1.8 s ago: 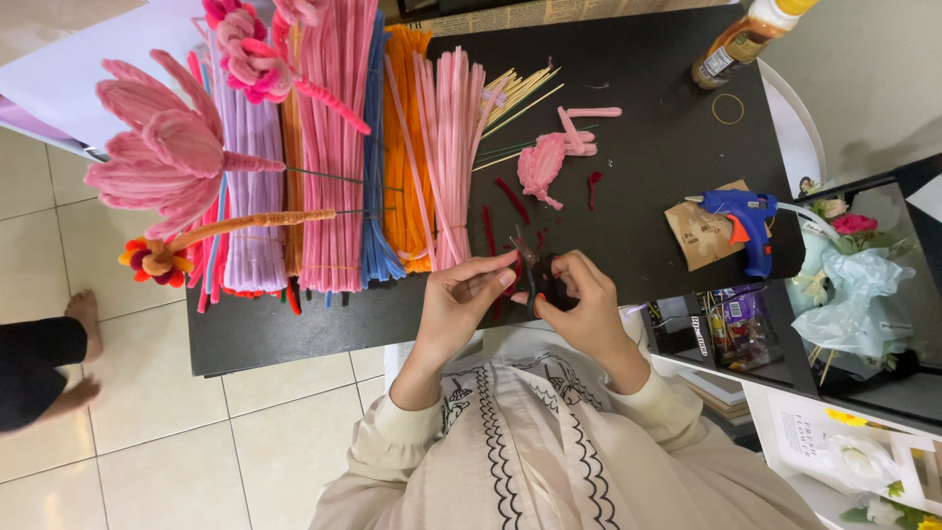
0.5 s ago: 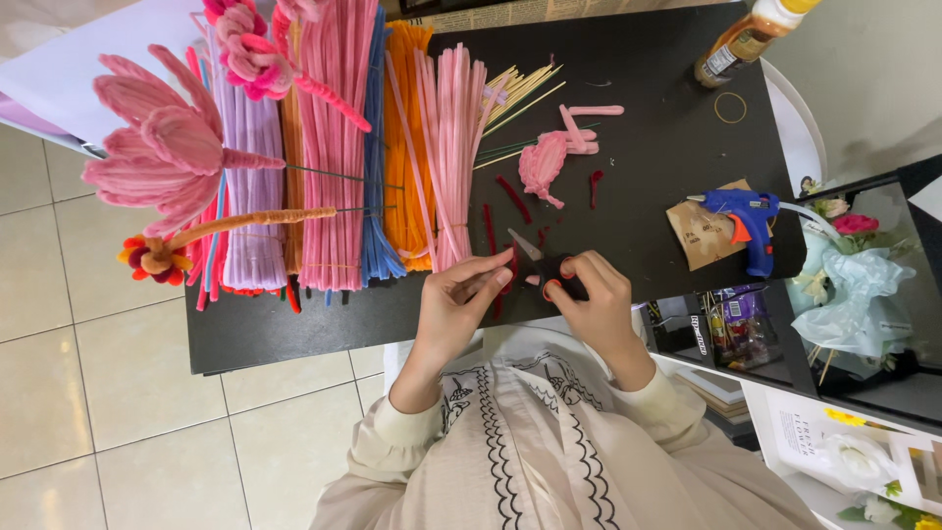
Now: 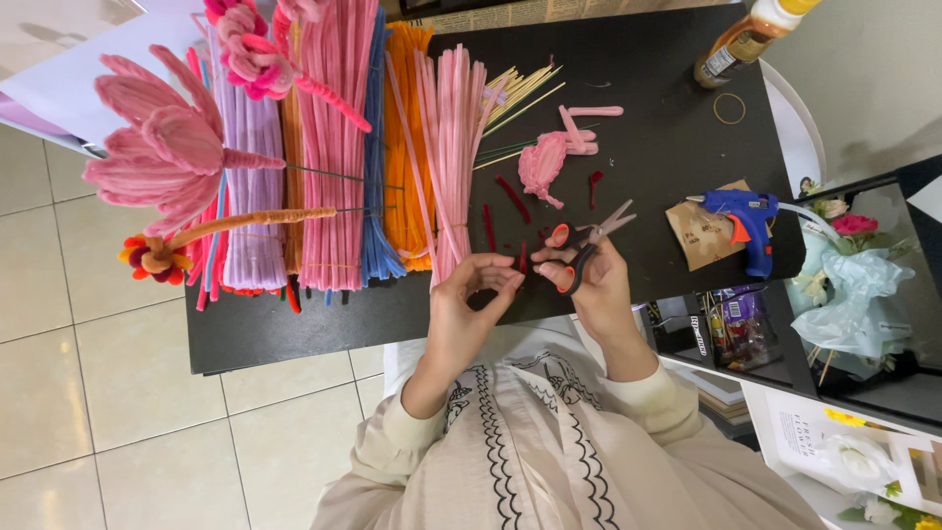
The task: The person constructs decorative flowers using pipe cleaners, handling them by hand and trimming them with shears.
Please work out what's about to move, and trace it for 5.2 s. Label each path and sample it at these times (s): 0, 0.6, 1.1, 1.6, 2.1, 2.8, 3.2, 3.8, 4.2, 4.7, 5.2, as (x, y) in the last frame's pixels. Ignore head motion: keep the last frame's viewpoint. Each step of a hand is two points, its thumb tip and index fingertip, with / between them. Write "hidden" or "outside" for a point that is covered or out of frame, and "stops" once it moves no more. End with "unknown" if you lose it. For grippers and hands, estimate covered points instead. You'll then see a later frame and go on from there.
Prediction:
small scissors with black and orange handles: (587, 243) (573, 232) (576, 235) (561, 267) (536, 282) (539, 274) (594, 238) (563, 216) (536, 275) (529, 283) (526, 288)
short dark red pipe cleaner piece: (523, 259) (526, 280) (524, 273) (517, 260) (517, 257) (517, 260) (530, 267) (531, 274) (508, 249) (521, 254) (517, 261)
left hand: (521, 282)/(512, 258) (524, 282)/(526, 267) (530, 281)/(524, 271) (522, 274)/(511, 268) (518, 272)/(513, 270) (517, 275)/(514, 272) (522, 281)/(520, 280) (533, 296)/(531, 281) (513, 273)/(503, 258) (521, 275)/(515, 262) (513, 268)/(511, 258)
right hand: (542, 269)/(561, 243) (528, 257)/(550, 229) (533, 257)/(551, 235) (561, 282)/(582, 264) (522, 317)/(537, 303) (523, 307)/(539, 298) (544, 266)/(572, 230) (532, 256)/(544, 216) (518, 317)/(530, 288) (508, 322)/(526, 301) (506, 330)/(528, 307)

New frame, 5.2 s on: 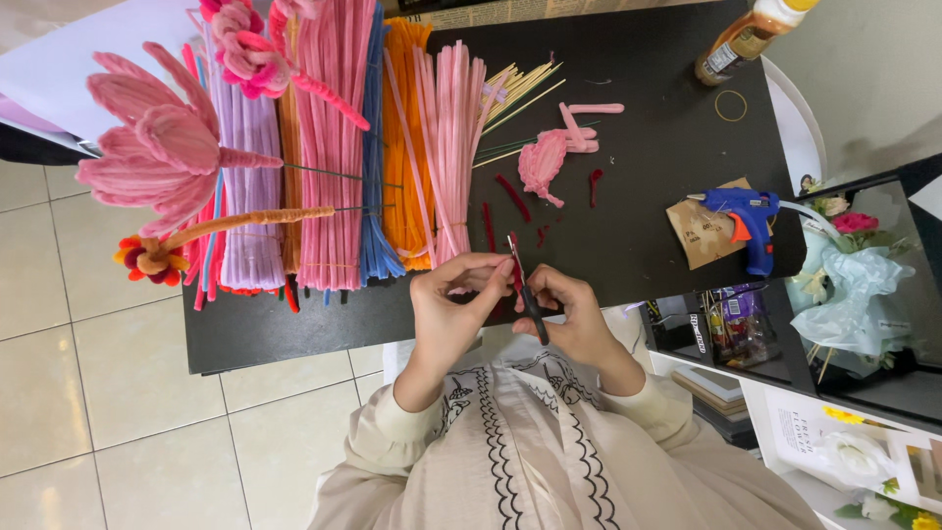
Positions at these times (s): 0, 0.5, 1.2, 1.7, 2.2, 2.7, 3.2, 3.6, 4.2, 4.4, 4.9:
small scissors with black and orange handles: (525, 289) (526, 290) (522, 291) (524, 292) (532, 290) (524, 296) (536, 288) (524, 293) (526, 293) (526, 290) (579, 258)
short dark red pipe cleaner piece: (517, 262) (517, 265) (517, 266) (517, 267) (512, 263) (516, 272) (517, 269) (517, 273) (516, 274) (515, 283) (522, 273)
left hand: (512, 269)/(511, 259) (513, 269)/(511, 264) (513, 270)/(511, 268) (513, 275)/(512, 270) (511, 275)/(512, 271) (515, 276)/(515, 274) (520, 281)/(521, 276) (515, 281)/(516, 276) (513, 280)/(514, 276) (510, 276)/(512, 274) (521, 292)/(521, 281)
right hand: (505, 330)/(528, 307) (508, 330)/(523, 311) (500, 327)/(520, 316) (502, 324)/(525, 316) (532, 326)/(519, 313) (502, 335)/(518, 321) (532, 320)/(521, 306) (502, 333)/(524, 316) (505, 335)/(519, 315) (514, 330)/(524, 314) (522, 282)/(551, 252)

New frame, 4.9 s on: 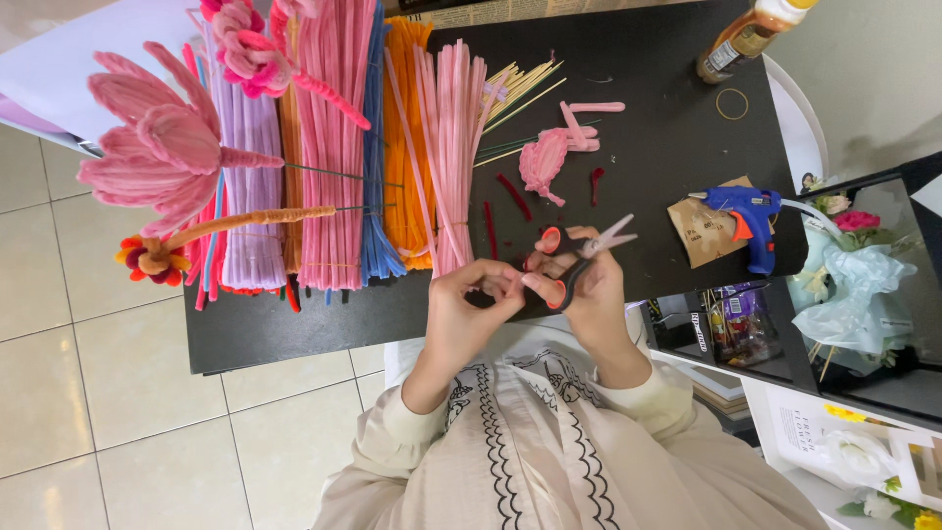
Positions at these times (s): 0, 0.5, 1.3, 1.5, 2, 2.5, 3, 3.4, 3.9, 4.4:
small scissors with black and orange handles: (580, 255) (570, 236) (528, 297) stops
left hand: (521, 290)/(521, 278) (525, 288)/(525, 276) (516, 275)/(508, 259) (517, 277)/(510, 261) (522, 281)/(515, 258) (515, 281)/(507, 265) (512, 276)/(510, 272) stops
right hand: (522, 279)/(551, 249) (523, 262)/(550, 225) (502, 337)/(521, 311) (498, 339)/(519, 311) (499, 335)/(515, 311) (499, 338)/(521, 314) (505, 329)/(532, 309) (504, 340)/(525, 315) stops

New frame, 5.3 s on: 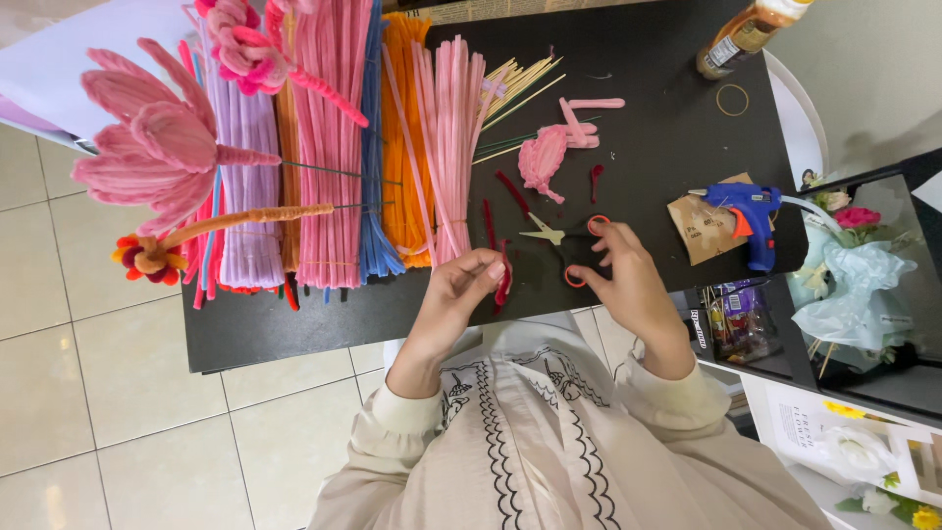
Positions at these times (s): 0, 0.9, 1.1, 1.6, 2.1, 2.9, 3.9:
short dark red pipe cleaner piece: (505, 271) (509, 249) (510, 247) (591, 184) (591, 184) (538, 244) (529, 238)
left hand: (496, 264)/(509, 272) (523, 270)/(516, 250) (523, 264)/(514, 248) (508, 265)/(503, 239) (470, 269)/(477, 253) (532, 257)/(530, 220) (503, 237)/(515, 219)
right hand: (575, 273)/(593, 229) (520, 266)/(525, 263) (520, 266)/(524, 268) (593, 226)/(597, 224) (617, 202)/(627, 192) (549, 258)/(544, 259) (542, 259)/(539, 254)

